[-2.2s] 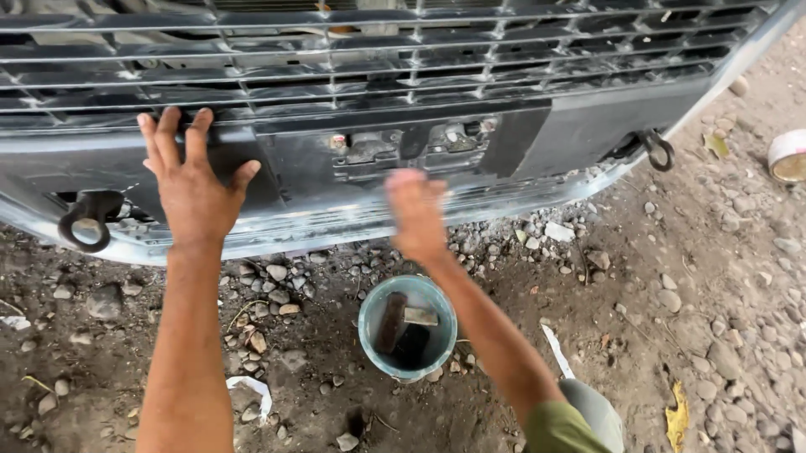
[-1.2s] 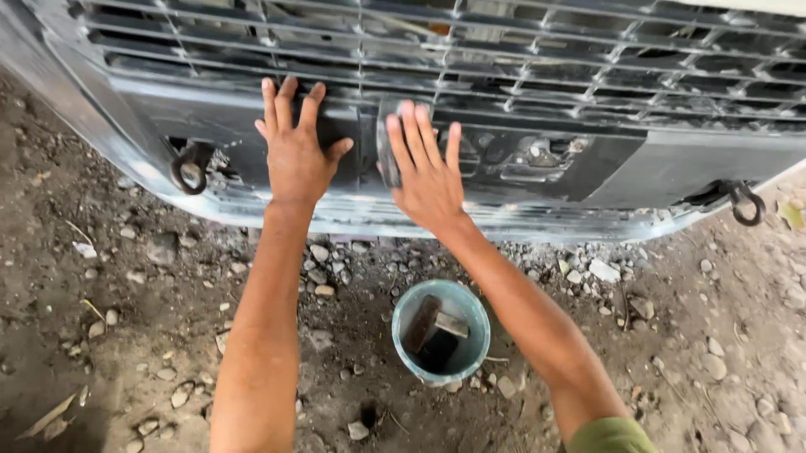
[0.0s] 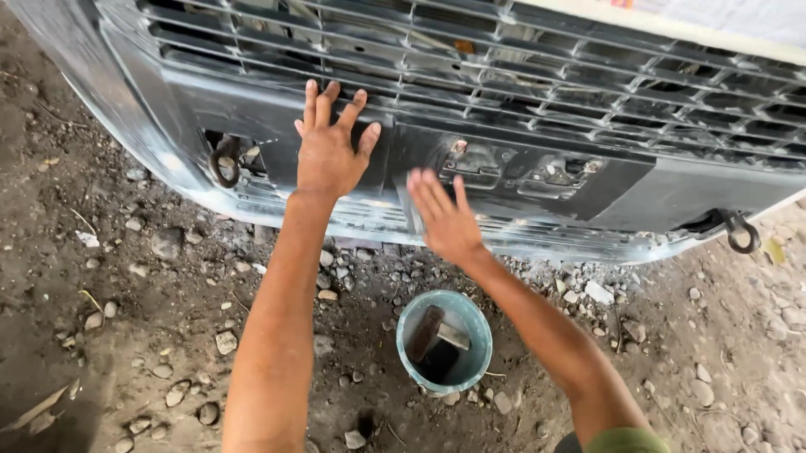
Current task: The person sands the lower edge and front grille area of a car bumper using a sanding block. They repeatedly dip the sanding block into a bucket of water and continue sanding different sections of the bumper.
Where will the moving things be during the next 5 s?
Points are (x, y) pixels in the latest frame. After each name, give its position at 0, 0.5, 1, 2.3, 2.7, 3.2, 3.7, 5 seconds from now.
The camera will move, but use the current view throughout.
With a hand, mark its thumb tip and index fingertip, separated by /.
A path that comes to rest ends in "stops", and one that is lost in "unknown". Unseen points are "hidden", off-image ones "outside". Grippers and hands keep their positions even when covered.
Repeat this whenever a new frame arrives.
dark grey sandpaper pad: (413, 201) (415, 158) (399, 195) (539, 224) (529, 222) (470, 209) (496, 222) (478, 233)
left hand: (378, 123)/(362, 89) (378, 128)/(363, 93) (382, 126)/(367, 89) (383, 137)/(356, 96) (369, 150)/(351, 91) (376, 154)/(361, 93) (379, 154)/(363, 92) (383, 153)/(369, 97)
right hand: (419, 225)/(418, 169) (413, 207)/(423, 143) (419, 207)/(414, 161) (532, 229)/(535, 222) (530, 217)/(523, 214) (466, 198)/(456, 190) (487, 214)/(480, 212) (489, 237)/(484, 223)

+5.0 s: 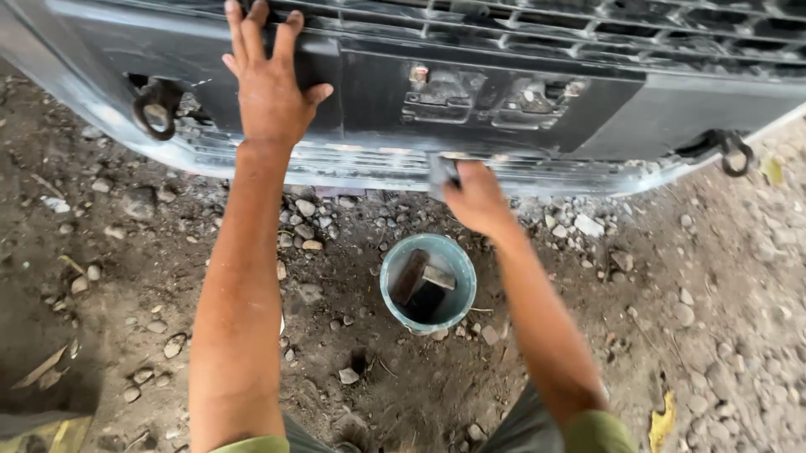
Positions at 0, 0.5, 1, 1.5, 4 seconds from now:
dark grey sandpaper pad: (443, 175) (481, 287) (484, 292) (487, 309) (445, 171)
left hand: (328, 87)/(296, 15) (319, 101)/(299, 64) (331, 100)/(304, 62) (336, 100)/(318, 86) (357, 86)/(332, 29)
right hand: (455, 178)/(450, 162) (463, 359)/(453, 314) (465, 374)/(462, 307) (511, 304)/(473, 285) (446, 169)/(443, 172)

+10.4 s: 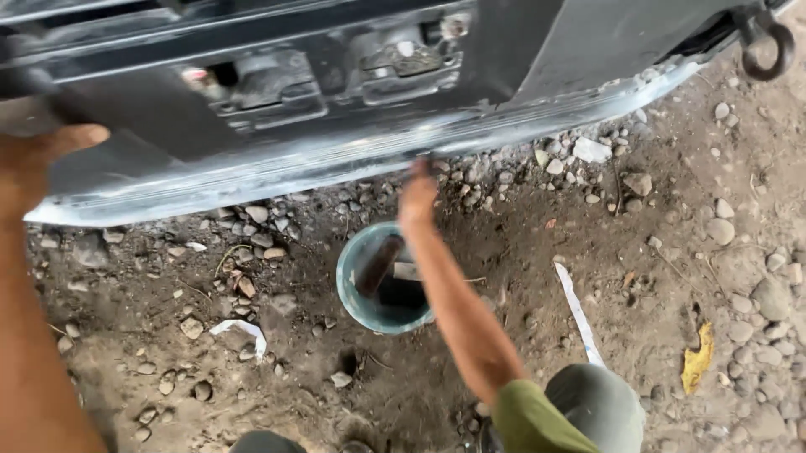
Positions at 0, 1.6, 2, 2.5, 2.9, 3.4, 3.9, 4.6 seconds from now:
dark grey sandpaper pad: (423, 165) (314, 205) (312, 291) (338, 195) (305, 205) (298, 204) (239, 213) (134, 236)
left hand: (70, 146)/(59, 161) (120, 121)/(29, 80) (285, 321)/(319, 271) (344, 191)/(305, 204) (312, 195)/(277, 216) (301, 196)/(260, 211) (250, 199)/(205, 215) (136, 227)/(80, 259)
right hand: (436, 160)/(432, 168) (309, 209)/(312, 192) (330, 307)/(338, 286) (143, 130)/(121, 61) (149, 118)/(129, 45) (169, 109)/(136, 37) (168, 98)/(139, 19) (195, 83)/(176, 11)

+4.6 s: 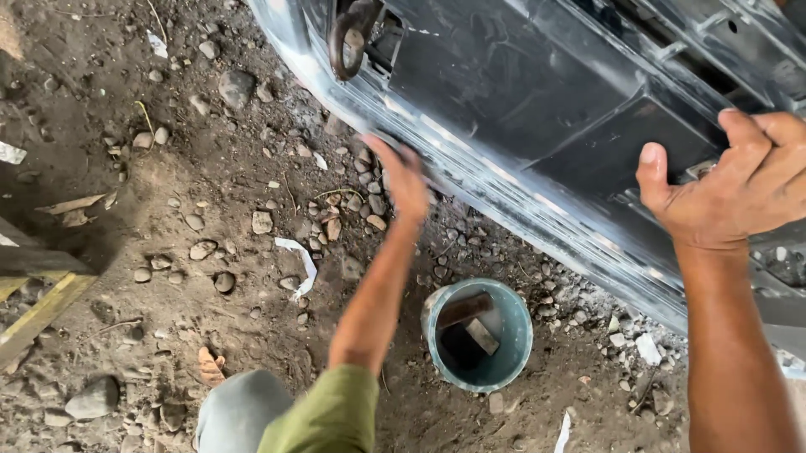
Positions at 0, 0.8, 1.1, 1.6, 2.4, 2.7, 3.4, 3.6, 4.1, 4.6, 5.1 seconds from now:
dark grey sandpaper pad: (401, 154) (404, 150) (547, 252) (530, 238) (414, 157) (428, 161) (532, 247) (450, 173) (491, 207) (466, 191) (417, 160)
left hand: (402, 147)/(354, 134) (421, 156)/(383, 145) (551, 253)/(519, 234) (547, 243)/(503, 225) (422, 153)/(388, 135) (428, 152)/(389, 136) (545, 249)/(509, 228) (456, 172)/(422, 162) (496, 194)/(448, 188) (449, 186)/(426, 173) (414, 147)/(373, 140)
right hand: (665, 165)/(729, 134) (673, 162)/(740, 128) (670, 160)/(738, 126) (668, 155)/(739, 121) (662, 158)/(729, 126) (669, 155)/(742, 121) (676, 159)/(752, 124) (749, 228)/(802, 196) (780, 251)/outside (778, 263)/outside (755, 264)/outside

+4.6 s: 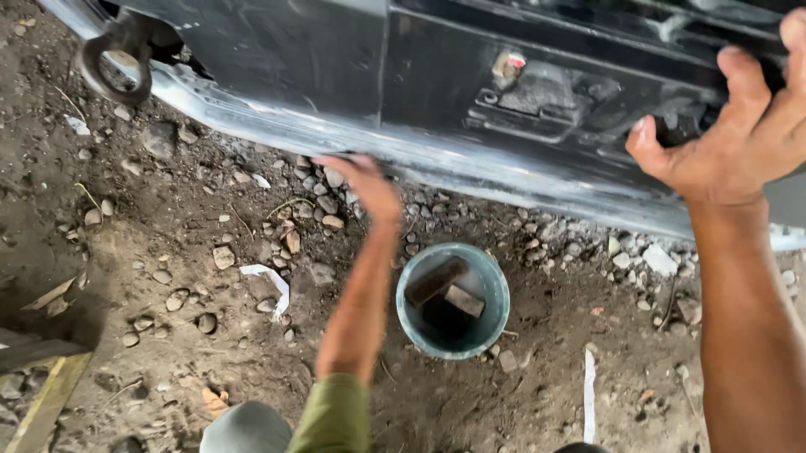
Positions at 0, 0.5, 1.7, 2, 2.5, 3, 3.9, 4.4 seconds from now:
dark grey sandpaper pad: (356, 162) (294, 149) (454, 189) (518, 216) (377, 167) (234, 121) (526, 271) (448, 317)
left hand: (328, 165)/(315, 157) (274, 139)/(247, 144) (423, 187)/(431, 183) (498, 215)/(480, 209) (359, 156)/(331, 166) (234, 108)/(200, 115) (531, 262)/(523, 231) (441, 324)/(443, 298)
right hand: (656, 128)/(729, 64) (661, 133)/(744, 73) (635, 128)/(712, 71) (643, 133)/(719, 74) (637, 131)/(719, 71) (663, 120)/(735, 57) (665, 129)/(758, 63) (468, 324)/(464, 323)

